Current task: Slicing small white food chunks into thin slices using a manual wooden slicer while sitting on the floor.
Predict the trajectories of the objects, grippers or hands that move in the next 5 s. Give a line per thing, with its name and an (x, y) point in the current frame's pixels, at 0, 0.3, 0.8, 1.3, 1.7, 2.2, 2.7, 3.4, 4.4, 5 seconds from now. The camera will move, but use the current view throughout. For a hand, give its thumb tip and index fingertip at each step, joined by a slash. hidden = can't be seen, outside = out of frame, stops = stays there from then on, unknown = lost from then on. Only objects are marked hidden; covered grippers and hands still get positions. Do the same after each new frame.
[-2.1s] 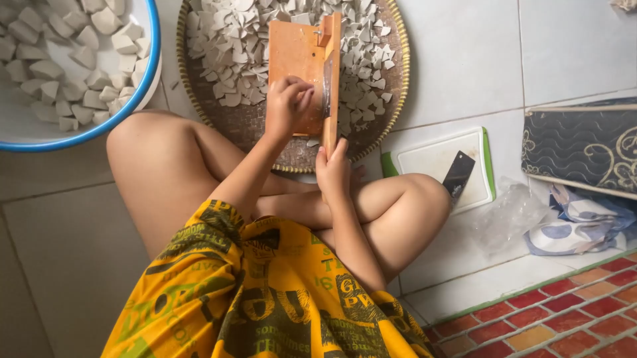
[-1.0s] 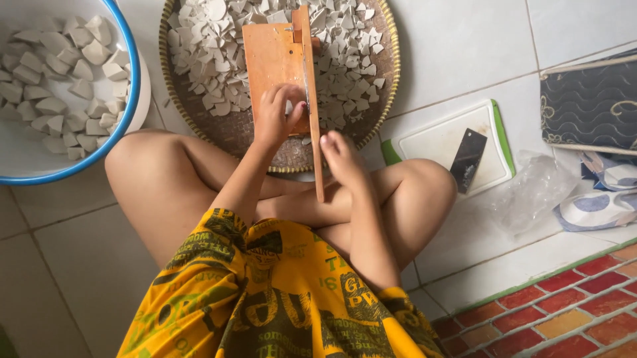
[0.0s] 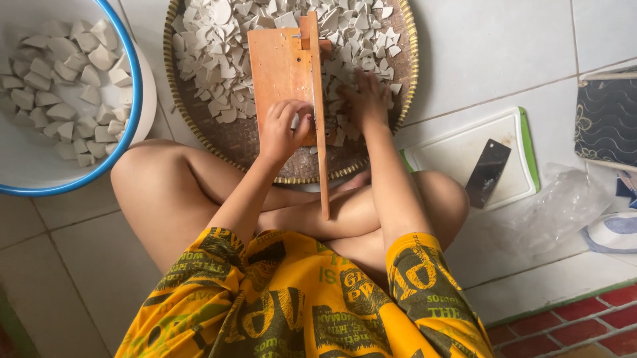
pile of thin white slices: (358, 65) (360, 66) (360, 63) (359, 62) (359, 45) (361, 50) (362, 49) (362, 46) (349, 22) (323, 1)
right hand: (344, 108)/(337, 88) (322, 139)/(307, 105) (312, 105)/(309, 79) (357, 130)/(347, 137) (351, 87)/(348, 65) (323, 147)/(334, 143) (320, 119)/(317, 111) (327, 77)/(316, 71) (371, 49)/(398, 50) outside

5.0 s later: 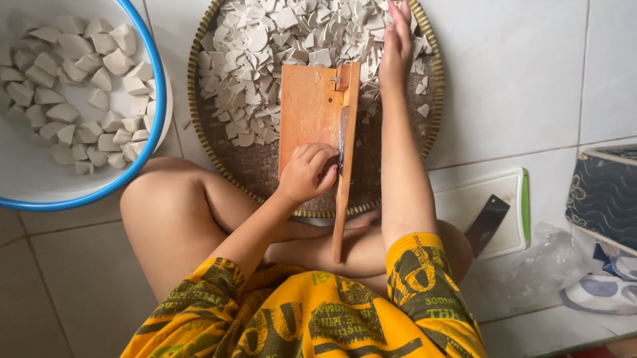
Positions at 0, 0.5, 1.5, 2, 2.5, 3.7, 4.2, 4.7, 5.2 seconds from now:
small white food chunk: hidden (316, 167) (332, 149) (336, 158) stops
pile of thin white slices: (366, 48) (384, 71) stops
left hand: (333, 166)/(336, 155) (321, 168)/(324, 137) (326, 155)/(333, 141) (333, 162)/(336, 151) (333, 165)/(330, 160) stops
right hand: (390, 25)/(391, 3) (391, 161)/(388, 148) (345, 200)/(363, 180) (338, 204)/(358, 188) (343, 205)/(354, 196) (344, 212)/(353, 201) (345, 202)/(356, 195) (340, 204)/(354, 196) (346, 215)/(354, 204)

